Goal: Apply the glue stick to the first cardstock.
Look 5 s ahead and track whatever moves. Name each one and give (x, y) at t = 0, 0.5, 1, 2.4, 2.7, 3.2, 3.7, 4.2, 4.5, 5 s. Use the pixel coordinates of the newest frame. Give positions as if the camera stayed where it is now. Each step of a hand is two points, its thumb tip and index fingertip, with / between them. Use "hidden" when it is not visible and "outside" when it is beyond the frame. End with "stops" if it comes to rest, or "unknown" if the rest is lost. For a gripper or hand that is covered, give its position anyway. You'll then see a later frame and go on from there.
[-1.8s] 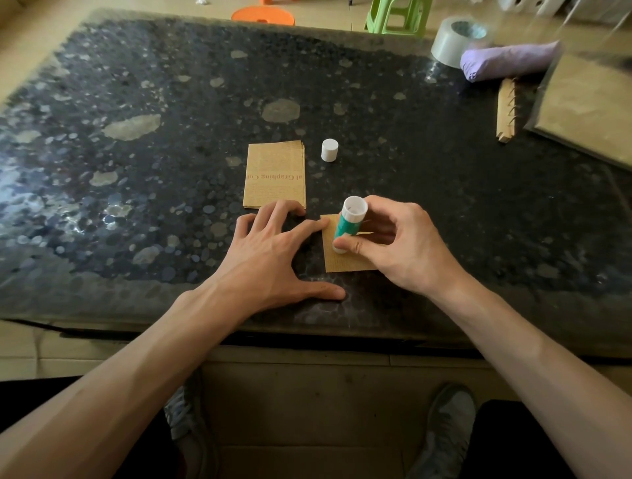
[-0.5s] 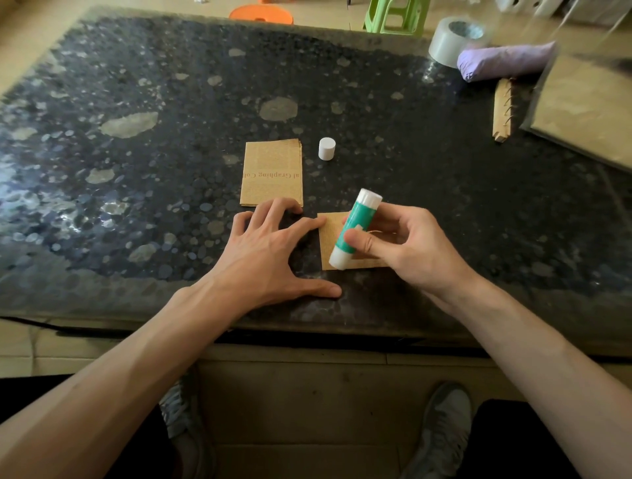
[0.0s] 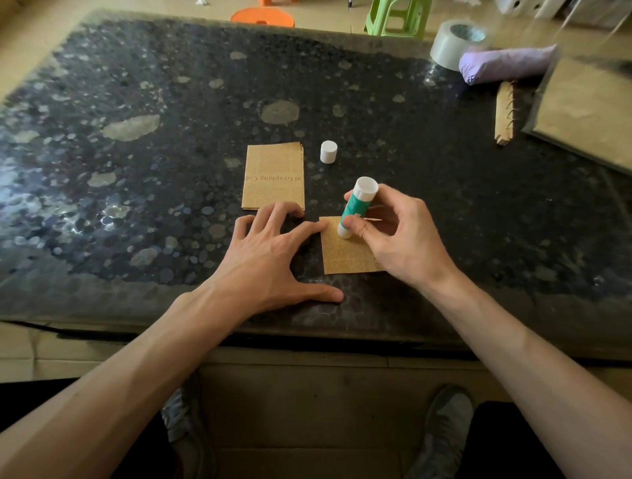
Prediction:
green and white glue stick: (357, 207) (352, 208) (352, 214) (356, 241) (357, 245) (361, 209) (355, 215) (359, 228) (360, 236) (361, 244)
right hand: (343, 217)/(349, 197) (341, 222)/(348, 196) (341, 230)/(347, 208) (349, 260)/(346, 234) (351, 261)/(346, 235) (352, 223)/(354, 201) (345, 230)/(350, 207) (348, 247)/(350, 219) (349, 256)/(352, 228) (351, 265)/(348, 230)

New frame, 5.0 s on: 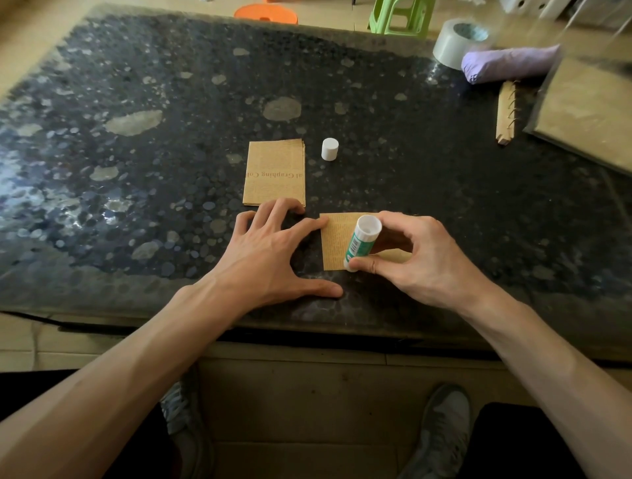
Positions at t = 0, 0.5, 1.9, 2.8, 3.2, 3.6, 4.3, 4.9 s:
green and white glue stick: (361, 241) (375, 202) (346, 240) (366, 210) (365, 214) (367, 222) (368, 231) (370, 238)
left hand: (343, 289)/(326, 213) (343, 289)/(326, 213) (341, 288)/(325, 213) (328, 247)/(323, 217) (332, 253)/(324, 212) (333, 251)/(323, 214) (329, 252)/(328, 217) (334, 254)/(328, 218)
right hand: (351, 262)/(348, 227) (362, 217)/(367, 202) (341, 259)/(332, 222) (352, 227)/(357, 207) (352, 227)/(362, 209) (359, 236)/(357, 212) (363, 247)/(357, 226) (362, 258)/(359, 237)

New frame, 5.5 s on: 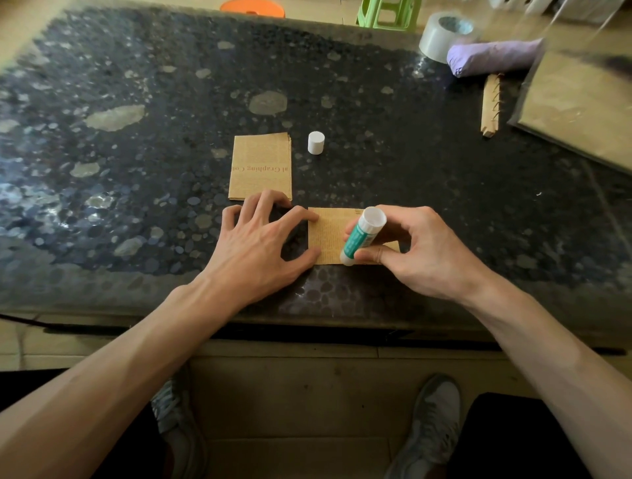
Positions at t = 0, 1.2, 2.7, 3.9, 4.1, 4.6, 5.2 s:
green and white glue stick: (361, 235) (317, 205) (338, 176) (331, 183) (322, 191) (333, 193) (379, 192)
brown printed cardstock piece: (354, 236) (341, 239) (343, 236) (347, 234) (345, 235) (347, 235) (353, 235)
left hand: (318, 248)/(313, 212) (315, 252)/(296, 207) (315, 251)/(304, 207) (323, 252)/(308, 219) stops
right hand: (356, 253)/(349, 231) (305, 224)/(319, 199) (326, 192)/(334, 166) (321, 197)/(329, 166) (311, 207)/(319, 180) (325, 209)/(333, 188) (370, 206)/(381, 186)

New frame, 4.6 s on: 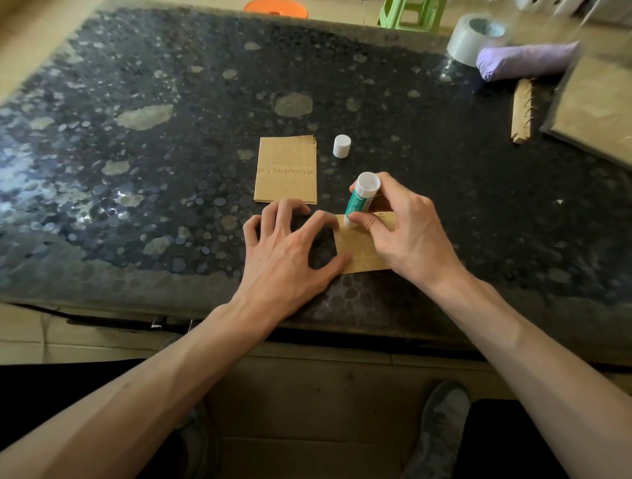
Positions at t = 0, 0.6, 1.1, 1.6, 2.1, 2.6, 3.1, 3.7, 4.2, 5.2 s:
green and white glue stick: (360, 198) (407, 198) (445, 192) (415, 196) (396, 190) (369, 221) (374, 216) (364, 217) (370, 214) (379, 233)
left hand: (349, 254)/(335, 222) (350, 255)/(336, 222) (349, 255)/(335, 223) (344, 259)/(331, 221) (347, 258)/(343, 224) (337, 250)/(326, 211) (338, 249)/(327, 211) (339, 250)/(327, 210) (339, 251)/(330, 217) (338, 249)/(330, 215)
right hand: (352, 215)/(360, 194) (398, 213)/(409, 193) (434, 202)/(447, 179) (395, 203)/(404, 176) (379, 199)/(392, 178) (357, 231)/(366, 199) (365, 229)/(372, 202) (353, 230)/(366, 205) (362, 226)/(364, 202) (376, 248)/(366, 228)

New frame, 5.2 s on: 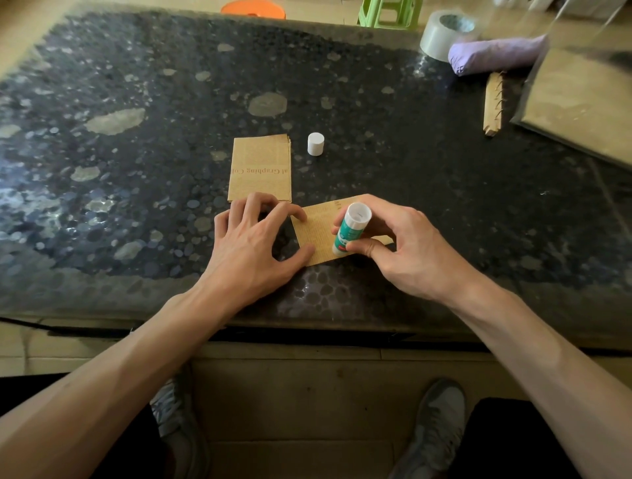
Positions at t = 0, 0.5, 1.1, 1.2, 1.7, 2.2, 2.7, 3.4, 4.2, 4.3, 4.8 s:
green and white glue stick: (351, 228) (358, 204) (332, 235) (331, 235) (340, 238) (348, 210) (348, 210) (349, 227) (363, 201) (357, 206) (355, 205)
right hand: (348, 243)/(337, 224) (350, 216)/(352, 195) (330, 252)/(319, 227) (321, 251)/(323, 223) (332, 254)/(330, 232) (338, 224)/(337, 197) (327, 229)/(339, 194) (339, 245)/(339, 222) (350, 218)/(354, 196) (344, 221)/(350, 198) (339, 223)/(353, 192)

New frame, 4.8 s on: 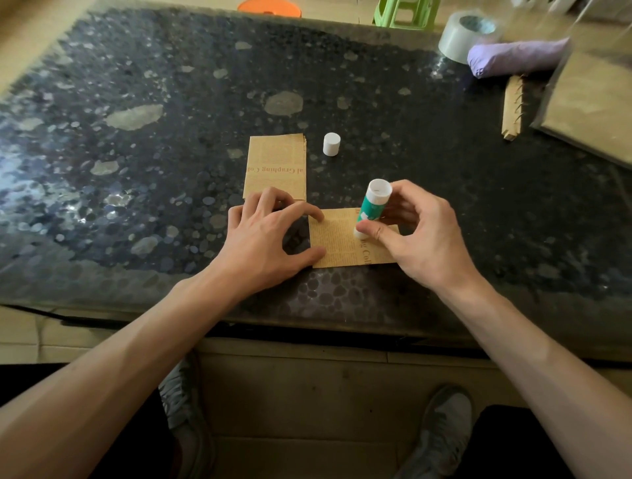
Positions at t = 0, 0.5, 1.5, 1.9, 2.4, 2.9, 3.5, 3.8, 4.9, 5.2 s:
green and white glue stick: (371, 207) (373, 216) (373, 237) (378, 241) (381, 209) (369, 210) (370, 235) (375, 246) (369, 206) (369, 214)
right hand: (355, 224)/(369, 194) (358, 233)/(368, 206) (371, 256)/(362, 234) (379, 257)/(367, 240) (371, 226)/(373, 202) (352, 229)/(364, 202) (369, 252)/(357, 235) (379, 261)/(360, 247) (351, 221)/(362, 195) (360, 232)/(357, 207)

